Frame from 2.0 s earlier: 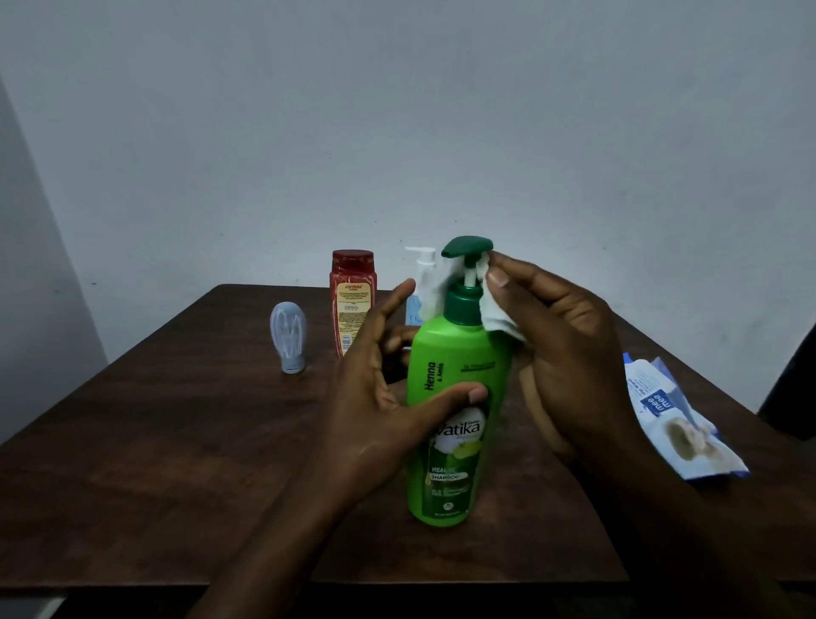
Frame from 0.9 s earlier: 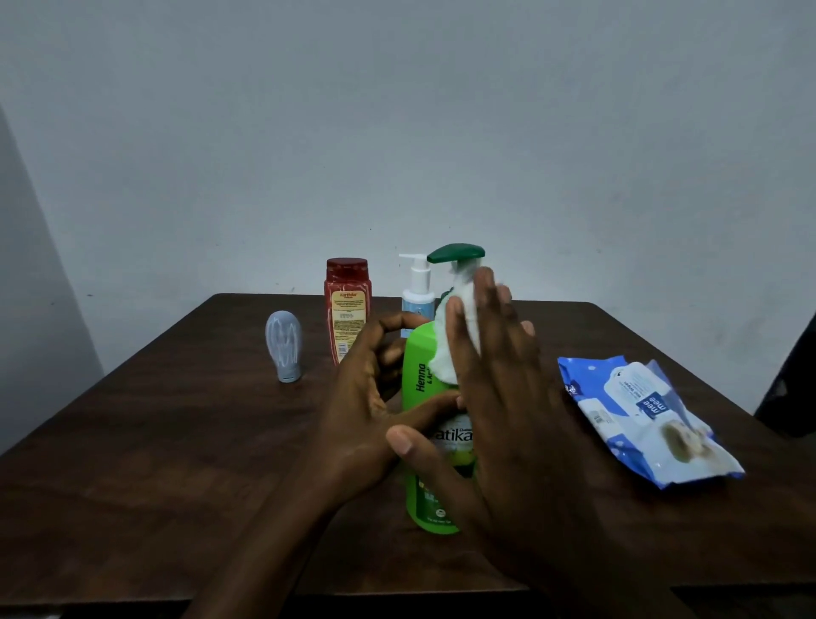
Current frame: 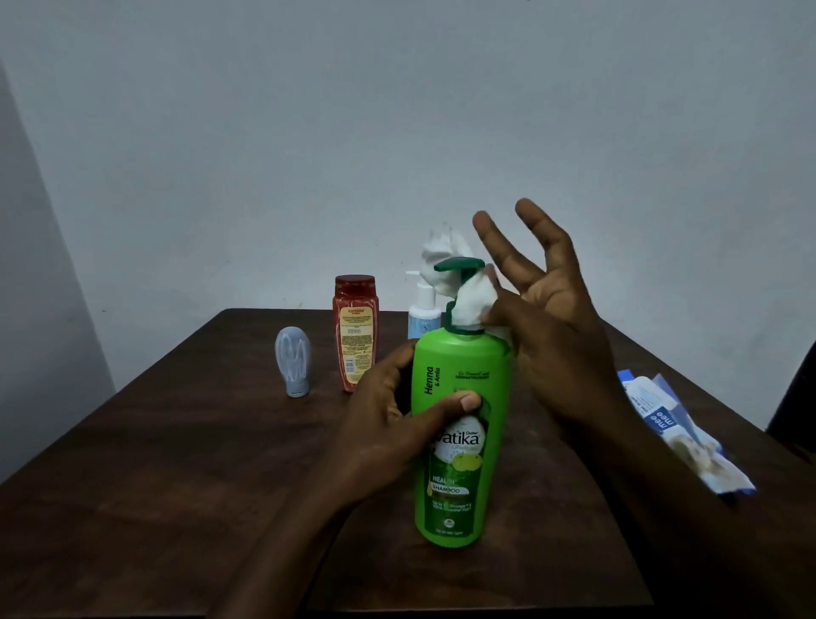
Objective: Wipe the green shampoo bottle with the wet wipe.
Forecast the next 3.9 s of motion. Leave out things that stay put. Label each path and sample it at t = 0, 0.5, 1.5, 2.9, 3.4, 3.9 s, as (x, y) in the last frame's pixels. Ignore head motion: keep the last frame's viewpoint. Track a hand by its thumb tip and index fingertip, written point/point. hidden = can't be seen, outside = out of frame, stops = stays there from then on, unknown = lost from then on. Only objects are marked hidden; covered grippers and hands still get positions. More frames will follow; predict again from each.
green shampoo pump bottle: (458, 421) (460, 418) (461, 416) (452, 412) (437, 393) (428, 380)
white wet wipe: (468, 287) (456, 271) (498, 234) (462, 323) (450, 377) (421, 391)
left hand: (469, 400)/(460, 356) (473, 396)/(466, 355) (473, 396)/(466, 354) (461, 390)/(456, 348) (387, 329)/(448, 332) (395, 330)/(450, 338)
right hand: (483, 304)/(508, 212) (459, 286)/(453, 254) (503, 239)/(486, 215) (477, 339)/(468, 286) (437, 400)/(465, 335) (388, 498)/(393, 392)

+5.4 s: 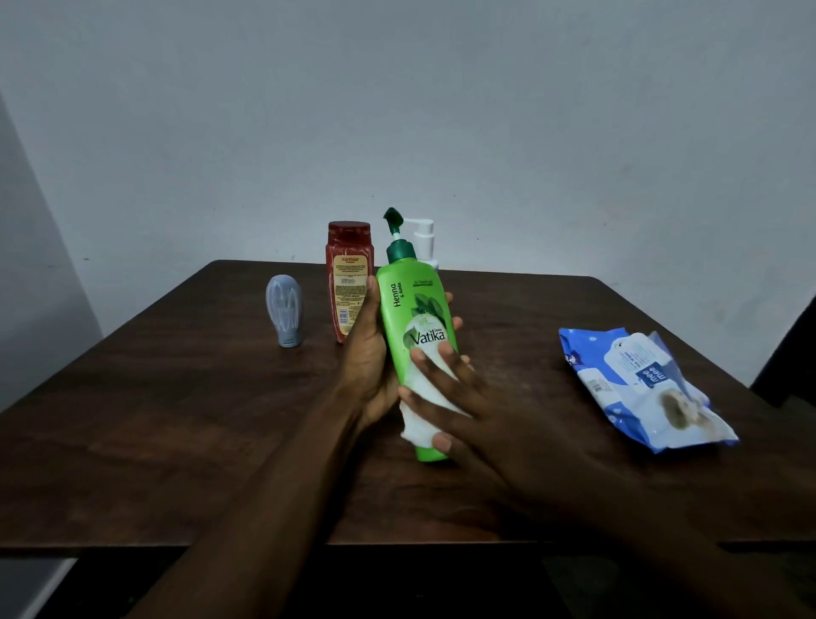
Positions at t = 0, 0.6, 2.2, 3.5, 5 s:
green shampoo pump bottle: (421, 345) (423, 347) (409, 334) (426, 319) (465, 328)
white wet wipe: (427, 402) (435, 328) (457, 356) (475, 335) (501, 233)
left hand: (382, 281)/(441, 296) (380, 282)/(451, 292) (373, 253)/(420, 289) (381, 288)/(435, 311) (512, 308)/(476, 268)
right hand: (435, 430)/(407, 379) (456, 342)/(443, 298) (467, 368)/(439, 322) (484, 371)/(460, 356) (511, 259)/(530, 207)

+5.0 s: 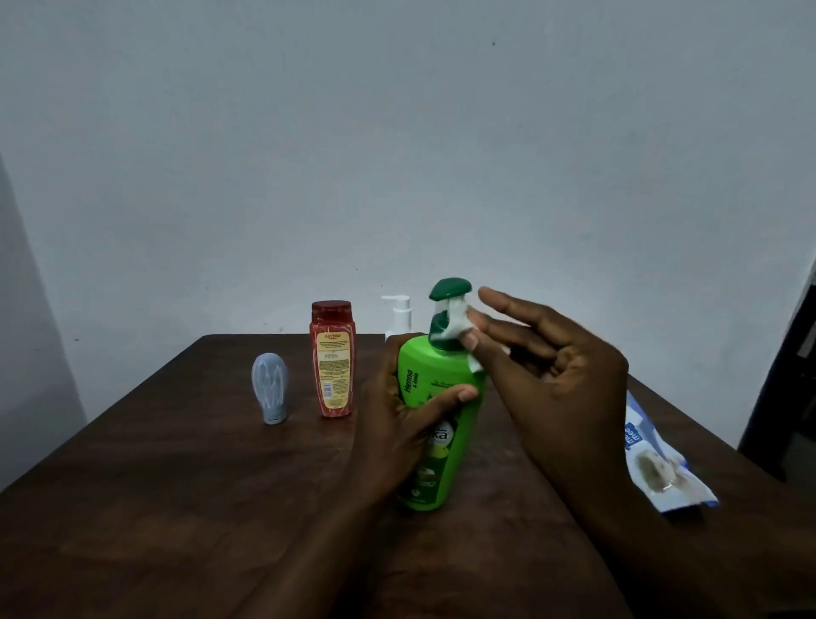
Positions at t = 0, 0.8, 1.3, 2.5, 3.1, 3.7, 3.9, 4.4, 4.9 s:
green shampoo pump bottle: (435, 406) (438, 398) (426, 394) (413, 395) (437, 378) (473, 348) (472, 341) stops
white wet wipe: (458, 322) (464, 324) (489, 305) (420, 491) (464, 342) (505, 322) (501, 317) stops
left hand: (475, 386)/(442, 348) (483, 408)/(451, 336) (447, 351)/(423, 328) (377, 336)/(407, 344) (406, 324)/(433, 319) (450, 303)/(466, 290) (449, 300)/(463, 285) (449, 298)/(463, 282) (443, 285)/(448, 261)
right hand: (468, 344)/(481, 299) (477, 310)/(454, 303) (515, 318)/(510, 288) (442, 513)/(418, 512) (468, 343)/(470, 325) (502, 321)/(507, 303) (498, 315)/(503, 299) (496, 312)/(501, 297) (506, 313)/(510, 295)

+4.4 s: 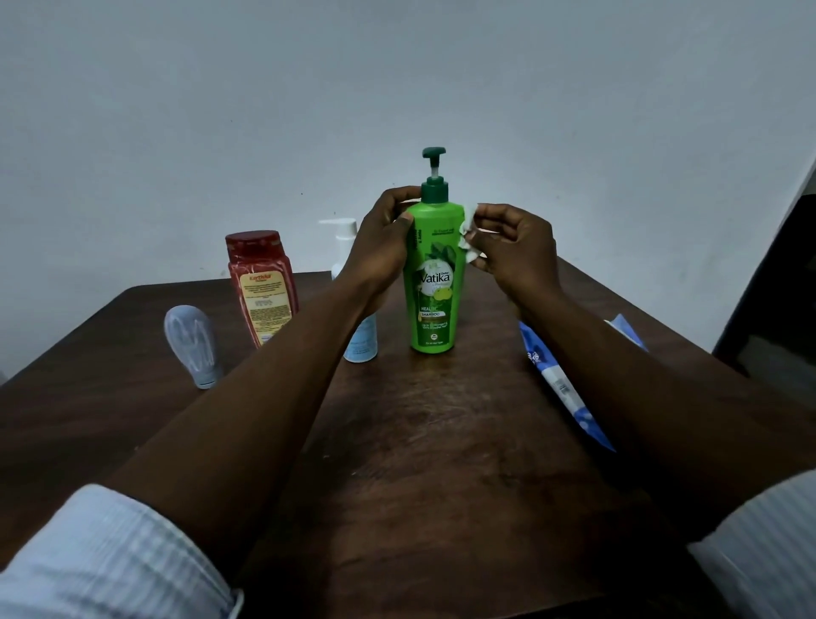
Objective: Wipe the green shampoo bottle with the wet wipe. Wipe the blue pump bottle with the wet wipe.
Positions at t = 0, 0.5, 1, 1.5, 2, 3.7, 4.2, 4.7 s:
white wet wipe: (469, 236) (475, 230) (404, 323) (417, 322) (414, 329) (359, 404) (388, 433) (392, 446)
blue pump bottle: (361, 323) (361, 323) (352, 303) (353, 320) (339, 409) (358, 418) (375, 410) (380, 406)
left hand: (407, 217)/(424, 195) (397, 201)/(402, 168) (354, 235)/(351, 221) (363, 248)/(357, 233) (327, 267)/(341, 265) (350, 301)/(347, 293) (359, 305)/(366, 290) (361, 318)/(363, 289)
right hand: (466, 232)/(471, 212) (479, 232)/(483, 208) (413, 326)/(414, 301) (429, 323)/(432, 296) (435, 318)/(429, 287) (382, 444)/(349, 399) (420, 435)/(390, 414) (401, 441)/(384, 423)

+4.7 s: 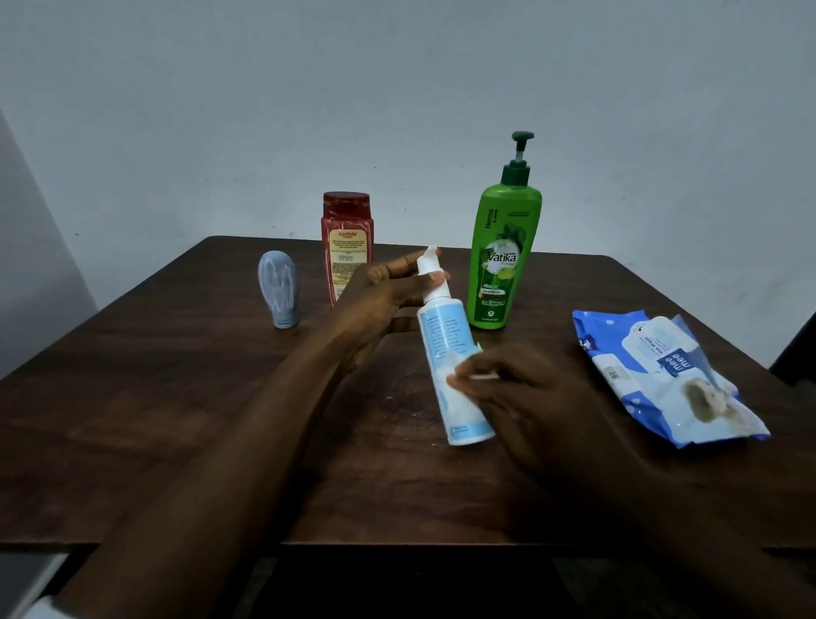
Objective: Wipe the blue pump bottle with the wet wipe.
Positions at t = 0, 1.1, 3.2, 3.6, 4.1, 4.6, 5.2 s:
white wet wipe: (464, 388) (465, 425) (452, 365) (457, 395) (442, 336) (463, 431) (456, 362)
left hand: (440, 279)/(443, 254) (446, 285)/(454, 259) (441, 295)/(448, 301) (449, 292)/(453, 300) (448, 289)/(445, 295) (459, 275)/(477, 294) (436, 279)/(457, 295)
right hand: (476, 382)/(456, 370) (475, 438)/(442, 414) (460, 392)/(440, 369) (468, 407)/(450, 392) (464, 343)/(444, 327) (453, 449)/(449, 442) (472, 369)/(449, 352)

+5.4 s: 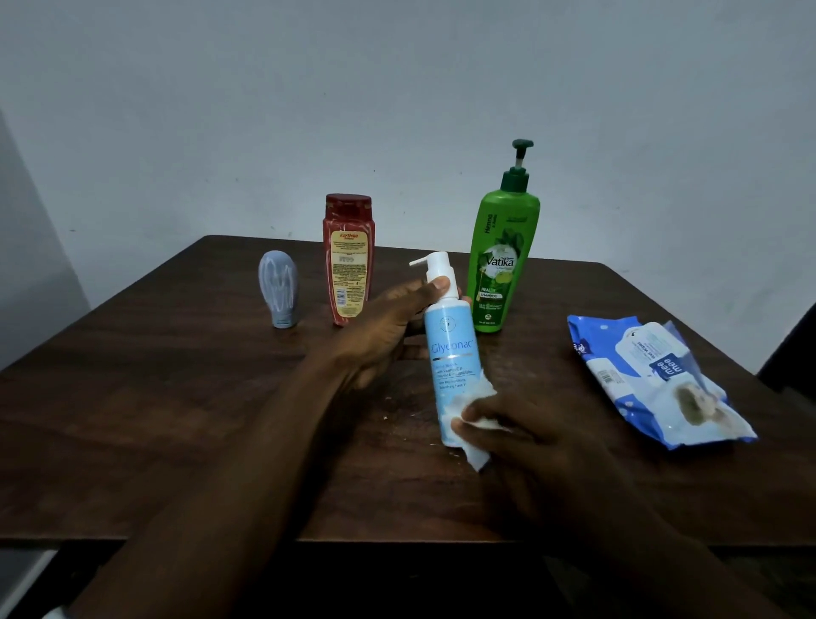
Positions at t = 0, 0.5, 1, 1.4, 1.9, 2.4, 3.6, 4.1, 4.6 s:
white wet wipe: (473, 422) (449, 320) (462, 427) (442, 313) (464, 414) (443, 313) (545, 329) (525, 320) (558, 317)
blue pump bottle: (454, 357) (451, 365) (453, 361) (445, 360) (450, 358) (454, 357) (454, 321) stops
left hand: (447, 283)/(461, 294) (448, 284)/(460, 297) (461, 285)/(464, 295) (425, 279)/(451, 295) (439, 280)/(455, 301) (444, 284)/(457, 282) (420, 289)/(427, 301) (413, 296)/(430, 308) (409, 290)/(423, 304)
right hand: (477, 455)/(457, 423) (470, 321)/(455, 308) (474, 453)/(457, 432) (465, 317)/(441, 302) (480, 436)/(456, 418) (463, 313)/(443, 297) (559, 355)/(562, 331) (542, 356)/(537, 334) (550, 326)/(563, 292)

